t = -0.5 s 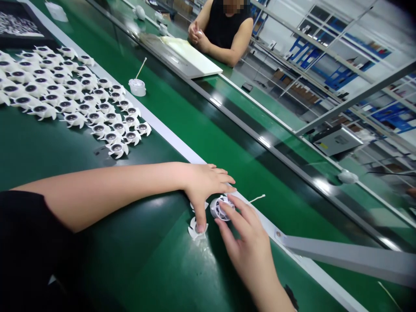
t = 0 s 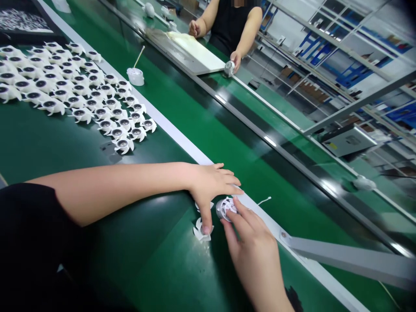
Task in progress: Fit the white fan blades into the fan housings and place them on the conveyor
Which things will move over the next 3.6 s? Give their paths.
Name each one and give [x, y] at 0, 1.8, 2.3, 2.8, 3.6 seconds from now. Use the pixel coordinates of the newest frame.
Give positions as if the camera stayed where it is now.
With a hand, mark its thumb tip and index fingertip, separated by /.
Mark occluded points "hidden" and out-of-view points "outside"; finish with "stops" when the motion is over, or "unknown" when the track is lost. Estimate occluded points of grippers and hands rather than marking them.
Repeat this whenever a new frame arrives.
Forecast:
white fan housing with wire: [227, 209] [191, 91] stops
white fan housing with wire: hidden hidden hidden [291, 237] [239, 215]
white fan blade: [202, 230] [238, 216] [237, 216] [235, 217] hidden
left hand: [207, 237]/[247, 195] [227, 260]/[250, 226] [226, 266]/[250, 226] [225, 205]/[233, 187] [222, 208]/[237, 185]

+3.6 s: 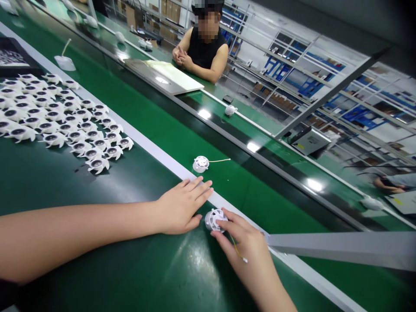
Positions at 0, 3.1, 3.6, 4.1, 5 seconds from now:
white fan housing with wire: [216, 220] [171, 121] stops
white fan housing with wire: hidden hidden [224, 244] [230, 233] [207, 231]
white fan blade: hidden hidden [198, 226] [205, 231] hidden
left hand: [200, 216]/[213, 192] [204, 258]/[226, 242] [194, 242]/[216, 216] [198, 253]/[220, 220] [208, 231]/[211, 226]

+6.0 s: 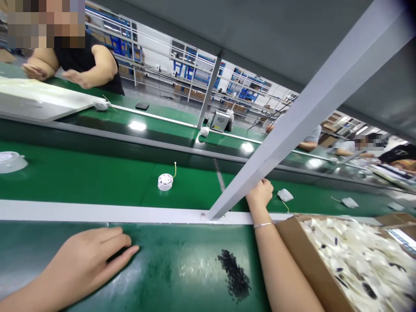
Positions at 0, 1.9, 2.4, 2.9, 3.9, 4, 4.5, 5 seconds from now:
white fan housing with wire: [285, 196] hidden [127, 249] [141, 237] [124, 250] [121, 250] [183, 185] [183, 185]
white fan blade: hidden [132, 246] [120, 250] [117, 254] hidden hidden hidden hidden

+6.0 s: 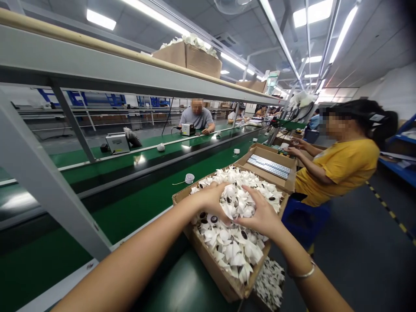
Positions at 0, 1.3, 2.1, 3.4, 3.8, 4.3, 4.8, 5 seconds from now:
handful of white fan blades: [237, 201] [223, 181] outside hidden hidden hidden hidden hidden
left hand: [227, 225]/[229, 182] [223, 202]/[223, 169] outside outside outside/[99, 310] outside outside outside
right hand: [237, 217]/[243, 186] [220, 198]/[227, 169] outside outside outside outside outside outside

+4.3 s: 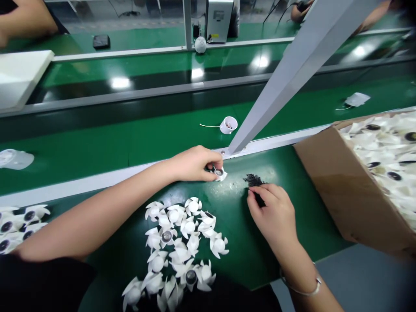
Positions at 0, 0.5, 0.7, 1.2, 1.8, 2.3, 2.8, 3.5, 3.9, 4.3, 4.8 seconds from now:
white fan housing with wire: [228, 125] [228, 125] [228, 125] [228, 125] [228, 125] [200, 134] [225, 174] [201, 182] [182, 131] stops
white fan blade: [219, 173] [194, 181] [191, 182] [188, 181] [190, 183] [190, 183] [188, 181] hidden hidden hidden hidden
white fan blade: hidden hidden hidden hidden hidden hidden hidden hidden [193, 204] [187, 187] [190, 175]
left hand: [217, 178]/[220, 173] [194, 186]/[199, 181] [192, 186]/[196, 179] [189, 185]/[192, 174] [189, 185]/[192, 174] [190, 187]/[194, 176] [189, 166]/[190, 162] [195, 180]/[187, 178] [192, 210]/[198, 195] [189, 193]/[198, 191] [191, 177]/[194, 178]
right hand: [251, 192]/[250, 189] [244, 187]/[246, 191] [221, 182]/[220, 183] [198, 181]/[196, 182] [203, 185]/[194, 177] [182, 143]/[171, 135] [201, 188]/[204, 180] [200, 190]/[199, 185] [244, 180]/[242, 168] [235, 203]/[244, 179] [225, 211]/[238, 180]

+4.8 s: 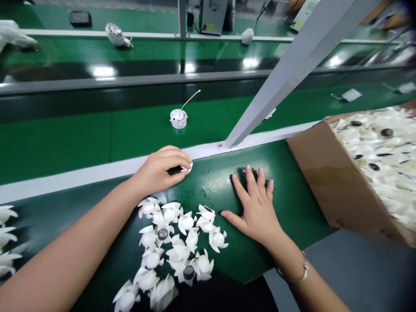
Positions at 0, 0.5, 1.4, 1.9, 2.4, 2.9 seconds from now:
left hand: [188, 170]/[191, 171] [188, 174]/[192, 174] [188, 174]/[191, 175] [188, 179]/[192, 178] stops
right hand: [223, 204]/[235, 173] [224, 199]/[242, 170] [228, 197]/[246, 170] [251, 188]/[252, 180] [244, 185]/[243, 185] [246, 178]/[242, 171]

